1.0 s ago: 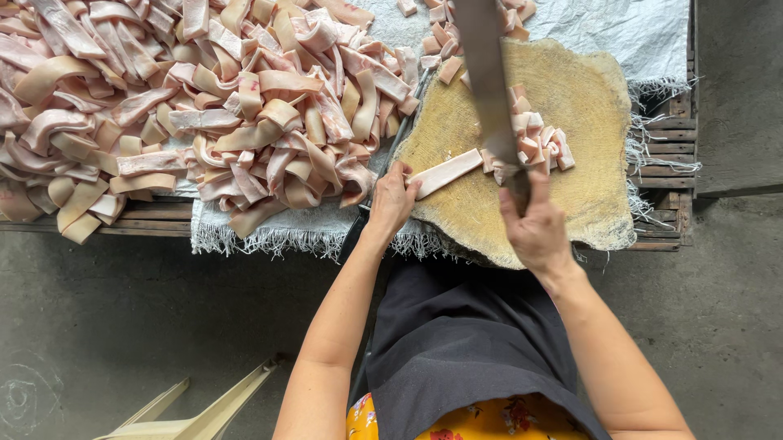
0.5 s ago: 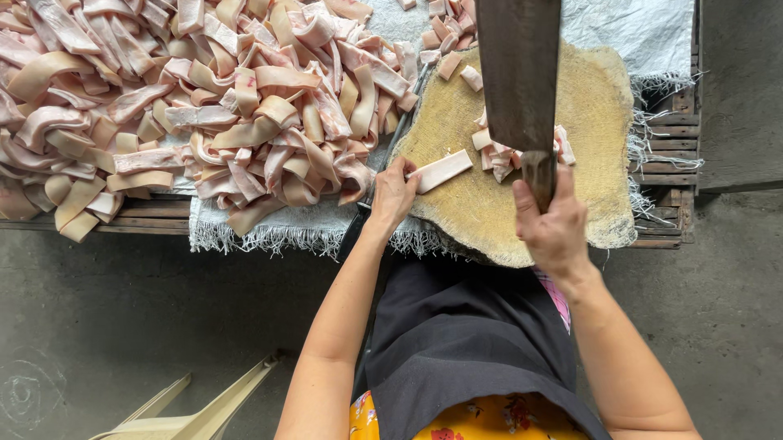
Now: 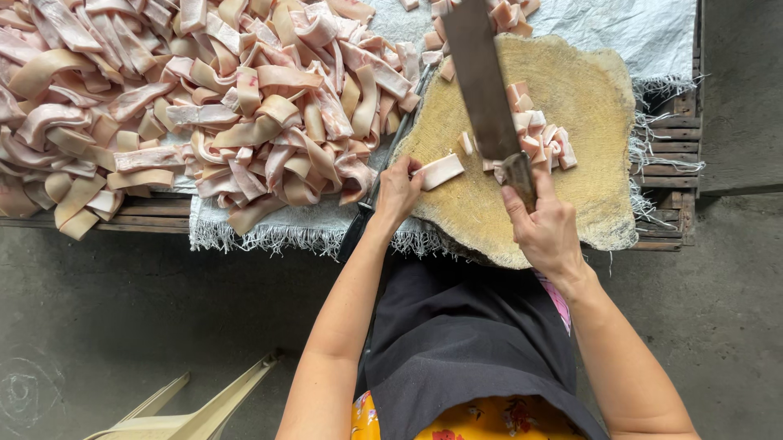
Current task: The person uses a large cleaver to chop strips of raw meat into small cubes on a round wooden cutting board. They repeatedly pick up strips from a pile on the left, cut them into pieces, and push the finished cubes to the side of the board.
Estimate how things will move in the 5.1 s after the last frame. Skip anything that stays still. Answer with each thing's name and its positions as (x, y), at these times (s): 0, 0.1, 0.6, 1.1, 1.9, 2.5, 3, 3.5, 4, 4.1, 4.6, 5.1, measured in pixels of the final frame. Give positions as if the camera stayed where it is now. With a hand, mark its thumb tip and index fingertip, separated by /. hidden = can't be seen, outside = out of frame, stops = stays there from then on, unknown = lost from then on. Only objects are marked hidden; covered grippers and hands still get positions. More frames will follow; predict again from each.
large cleaver: (487, 98) (509, 91) (483, 98) (465, 137) (482, 111) (504, 139) (508, 137) (504, 138) (461, 145) (466, 139) (451, 148) (455, 118)
narrow pink meat strip: hidden hidden hidden hidden hidden hidden (394, 101) (440, 171) (432, 178) (432, 175) (430, 181) (436, 172)
left hand: (421, 171)/(416, 167) (425, 170)/(419, 165) (427, 169)/(424, 165) (431, 167)/(428, 166) (421, 169)/(417, 152) (379, 124)/(362, 106) (391, 118)/(392, 125) (414, 175)/(408, 169) (410, 185)/(404, 171) (411, 187)/(404, 173) (416, 185)/(409, 174) (425, 180)/(417, 171)
right hand: (507, 193)/(519, 182) (503, 190)/(511, 188) (504, 198)/(517, 188) (488, 208)/(499, 208) (496, 199)/(505, 195) (517, 207)/(530, 208) (516, 205)/(531, 206) (515, 202)/(526, 201) (483, 209)/(502, 196) (489, 203)/(503, 193) (474, 210)/(492, 201) (471, 205)/(489, 197)

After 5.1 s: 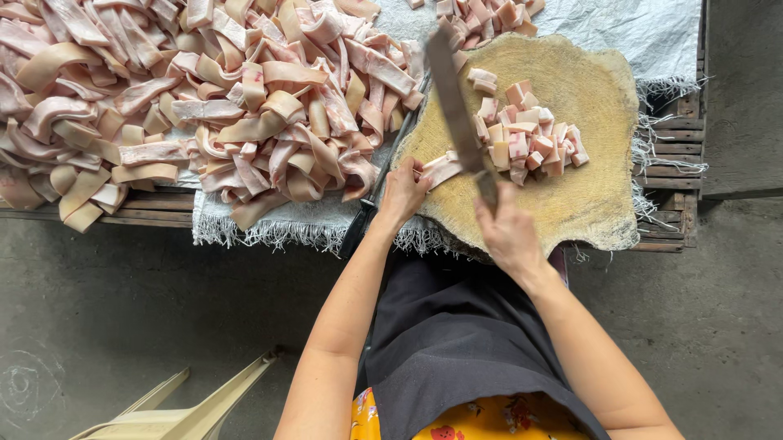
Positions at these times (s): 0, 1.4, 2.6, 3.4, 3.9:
large cleaver: (459, 116) (621, 119) outside (623, 53) (625, 51)
narrow pink meat strip: (439, 170) (478, 168) hidden hidden hidden
bunch of meat cubes: (529, 134) (529, 134) (566, 12) (538, 9) (538, 9)
rectangular tan meat piece: (456, 66) (456, 66) (456, 66) (461, 52) hidden
left hand: (428, 178)/(420, 169) (485, 186)/(461, 149) (555, 37)/(579, 26) (472, 80)/(476, 40) (562, 64)/(557, 50)
right hand: (474, 203)/(492, 196) (593, 195)/(613, 197) (612, 67)/(622, 70) (594, 127)/(606, 129) (596, 127)/(607, 128)

